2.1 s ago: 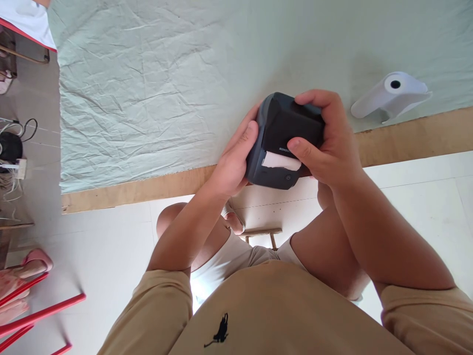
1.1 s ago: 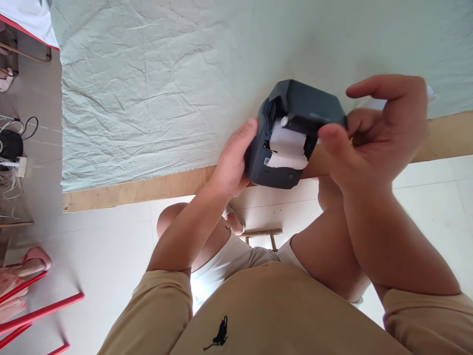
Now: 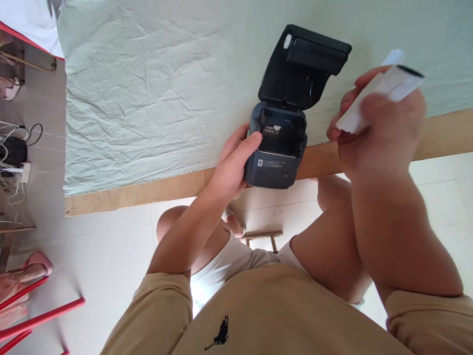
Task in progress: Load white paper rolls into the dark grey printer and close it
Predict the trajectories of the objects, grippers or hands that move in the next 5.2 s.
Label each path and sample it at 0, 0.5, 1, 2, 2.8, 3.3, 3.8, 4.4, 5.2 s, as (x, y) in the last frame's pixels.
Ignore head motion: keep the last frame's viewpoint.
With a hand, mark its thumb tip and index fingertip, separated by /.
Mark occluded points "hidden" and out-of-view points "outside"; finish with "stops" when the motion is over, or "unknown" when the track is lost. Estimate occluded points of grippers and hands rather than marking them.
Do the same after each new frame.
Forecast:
thin white paper roll with wide black core: (378, 97) (317, 113) stops
thick white paper roll with narrow core: (374, 101) (374, 101) (371, 101) (357, 109) (297, 120) (278, 143) (282, 145) hidden hidden
left hand: (262, 120)/(268, 131) (263, 123)/(270, 128) (262, 122)/(268, 131) (262, 121)/(267, 134) (271, 130)/(270, 129) (273, 140)/(268, 120) (281, 159)/(266, 114) (282, 160)/(265, 114) (269, 134)/(265, 124)
right hand: (357, 87)/(345, 88) (306, 136)/(313, 99) (348, 113)/(377, 74) (343, 122)/(356, 75) (291, 137)/(291, 114) (280, 153)/(280, 159) (328, 131)/(337, 80) (300, 144)/(292, 136) (300, 144)/(299, 114)

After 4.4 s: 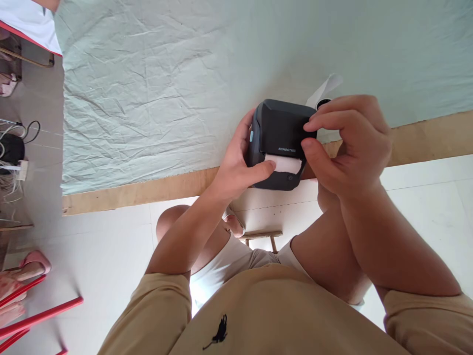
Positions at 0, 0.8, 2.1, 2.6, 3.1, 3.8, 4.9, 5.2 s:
thin white paper roll with wide black core: (321, 106) (321, 106) (321, 106) (321, 106) (321, 106) (322, 113) (321, 120) (322, 120)
thick white paper roll with narrow core: hidden hidden (285, 139) (294, 146) (400, 97) (387, 98) stops
left hand: (285, 160)/(266, 114) (272, 134)/(267, 123) (265, 121)/(273, 124) (268, 121)/(275, 130) (260, 123)/(269, 127) stops
right hand: (303, 144)/(294, 136) (304, 144)/(302, 113) (278, 141)/(281, 117) (301, 147)/(295, 118) (359, 106)/(365, 93) (317, 128)/(323, 102) (306, 138)/(307, 103) (307, 143)/(311, 97)

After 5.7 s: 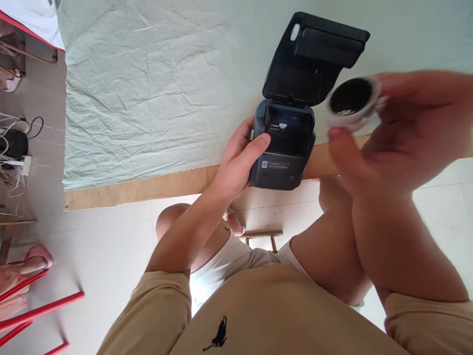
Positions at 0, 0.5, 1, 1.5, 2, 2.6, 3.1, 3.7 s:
thin white paper roll with wide black core: (353, 106) (284, 132) (288, 134) (283, 140) (286, 144) hidden hidden hidden
left hand: (272, 119)/(273, 121) (273, 123)/(275, 125) (278, 123)/(280, 124) (277, 136)/(279, 130) (288, 159)/(265, 105) (279, 132)/(273, 126) (268, 126)/(277, 115) (228, 108)/(272, 129)
right hand: (327, 134)/(344, 89) (295, 131)/(290, 136) (299, 139)/(287, 130) (285, 153)/(277, 152) (350, 124)/(376, 49) (280, 147)/(287, 105) (280, 145)/(289, 103) (283, 146)/(292, 100)

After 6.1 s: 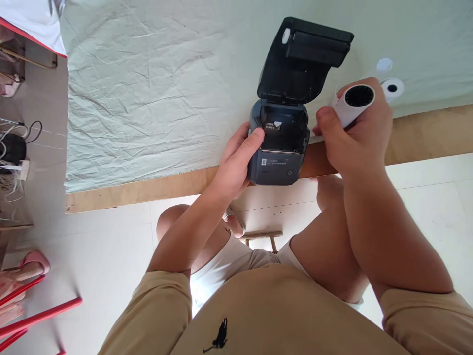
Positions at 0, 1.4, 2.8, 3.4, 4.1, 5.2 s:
thick white paper roll with narrow core: (392, 90) (363, 107) (284, 130) (283, 144) hidden hidden
left hand: (262, 120)/(269, 130) (262, 121)/(268, 132) (275, 127)/(273, 133) (282, 162)/(271, 115) (279, 134)/(271, 126) unknown

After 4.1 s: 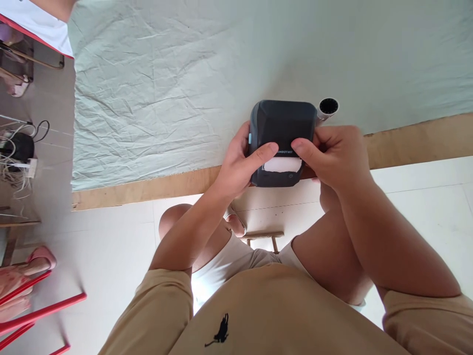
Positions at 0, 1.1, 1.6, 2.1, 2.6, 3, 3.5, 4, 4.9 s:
thin white paper roll with wide black core: (325, 111) (325, 111) (325, 111) (325, 111) (325, 111) (325, 111) (323, 117) (305, 118) (288, 133)
thick white paper roll with narrow core: hidden hidden (292, 134) (300, 150) (381, 101) (374, 98) stops
right hand: (279, 144)/(315, 161) (281, 158)/(315, 149) (314, 121)/(318, 125) (300, 154)/(292, 138) (342, 113)/(349, 96) (348, 114)/(373, 70) (305, 136)/(307, 104) (310, 135)/(324, 111) (304, 129)/(290, 131)

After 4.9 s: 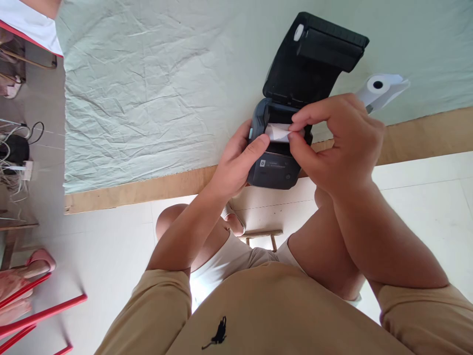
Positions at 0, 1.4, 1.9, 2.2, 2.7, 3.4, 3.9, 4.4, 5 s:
dark grey portable printer: (279, 140) (279, 141) (277, 139) (278, 139) (283, 144) (285, 148) (278, 137) stops
thin white paper roll with wide black core: (281, 133) hidden hidden hidden (286, 134) (292, 143) (397, 103) (347, 104) (317, 111)
left hand: (271, 120)/(274, 127) (268, 131)/(269, 126) (235, 109)/(260, 127) (239, 113)/(259, 127) (273, 122)/(282, 110) (278, 130)/(281, 120) (260, 111)/(267, 106) (261, 113)/(263, 108) (260, 117)/(265, 108)
right hand: (298, 128)/(284, 130) (273, 150)/(282, 103) (288, 151)/(288, 101) (274, 163)/(294, 114) (294, 126)/(292, 128) (289, 151)/(284, 128) (375, 84)/(332, 89) (310, 117)/(320, 99) (340, 112)/(366, 70)

